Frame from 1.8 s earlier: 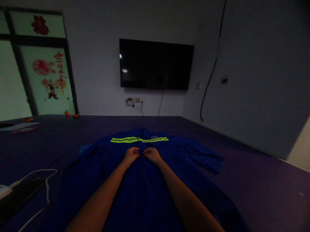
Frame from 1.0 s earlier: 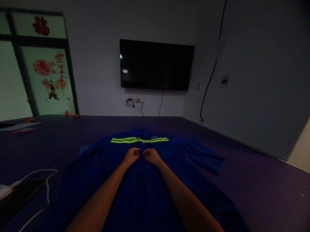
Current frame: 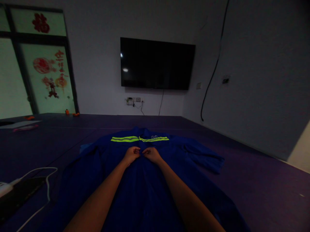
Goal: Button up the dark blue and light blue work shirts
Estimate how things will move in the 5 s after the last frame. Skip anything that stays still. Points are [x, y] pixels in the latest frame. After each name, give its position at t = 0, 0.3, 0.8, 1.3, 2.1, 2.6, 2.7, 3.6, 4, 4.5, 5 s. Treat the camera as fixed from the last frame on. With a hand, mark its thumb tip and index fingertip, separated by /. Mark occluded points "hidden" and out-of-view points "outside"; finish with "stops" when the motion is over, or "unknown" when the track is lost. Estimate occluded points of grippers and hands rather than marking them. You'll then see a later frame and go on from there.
dark blue work shirt with reflective stripes: [143, 173] [144, 173] [144, 173] [144, 173] [144, 172] [144, 172] [144, 173] [144, 172] [144, 172] [143, 174] [142, 186]
left hand: [140, 157]/[141, 150] [139, 157]/[141, 150] [140, 156]/[141, 150] [142, 157]/[141, 150] [142, 157]/[142, 151] [141, 158]/[143, 151] [141, 158]/[143, 151] [139, 153]/[141, 143] [139, 154]/[143, 146] [139, 154]/[142, 146] [138, 165]/[141, 157]
right hand: [145, 156]/[142, 154] [146, 157]/[141, 155] [143, 153]/[142, 155] [141, 155]/[142, 156] [142, 153]/[142, 155] [142, 153]/[143, 156] [142, 153]/[142, 156] [144, 153]/[142, 154] [143, 153]/[142, 154] [143, 153]/[141, 154] [147, 173]/[143, 166]

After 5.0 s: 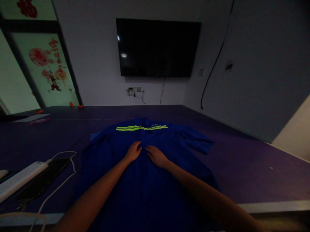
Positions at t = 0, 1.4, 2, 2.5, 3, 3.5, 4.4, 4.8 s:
dark blue work shirt with reflective stripes: [144, 164] [145, 162] [145, 161] [144, 159] [146, 158] [145, 159] [145, 162] [145, 162]
left hand: [141, 148]/[142, 143] [145, 157]/[146, 158] [143, 155]/[144, 156] [143, 155]/[145, 157] [142, 156]/[145, 158] [143, 156]/[144, 159] [139, 157]/[144, 154] [139, 156]/[145, 152]
right hand: [148, 154]/[144, 149] [149, 154]/[147, 157] [148, 155]/[147, 158] [148, 152]/[147, 155] [148, 155]/[145, 157] stops

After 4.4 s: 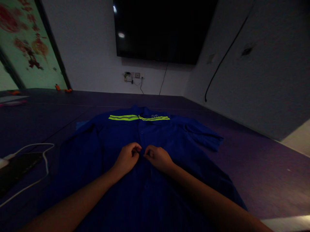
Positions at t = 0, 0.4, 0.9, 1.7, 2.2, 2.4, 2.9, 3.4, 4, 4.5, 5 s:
right hand: [145, 157]/[145, 156] [146, 157]/[145, 155] [145, 157]/[146, 157] [149, 157]/[146, 158] [149, 157]/[146, 158] [149, 157]/[146, 158] [150, 158]/[146, 159] [149, 158]/[148, 161] stops

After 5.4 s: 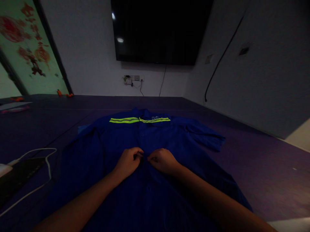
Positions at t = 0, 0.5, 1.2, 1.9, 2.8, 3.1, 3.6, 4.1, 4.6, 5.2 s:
left hand: [138, 157]/[146, 154] [139, 157]/[146, 154] [140, 158]/[147, 156] [141, 158]/[148, 155] [141, 159]/[149, 156] [141, 160]/[150, 157] [141, 160]/[150, 159] [142, 160]/[149, 159] [154, 183]/[145, 182] [149, 203]/[147, 190]
right hand: [150, 160]/[148, 163] [151, 159]/[150, 164] [150, 161]/[146, 163] [150, 158]/[144, 156] [150, 158]/[145, 157] [150, 157]/[146, 158] [151, 158]/[148, 161] [149, 155]/[147, 158] [148, 155]/[155, 161] [150, 195]/[164, 186]

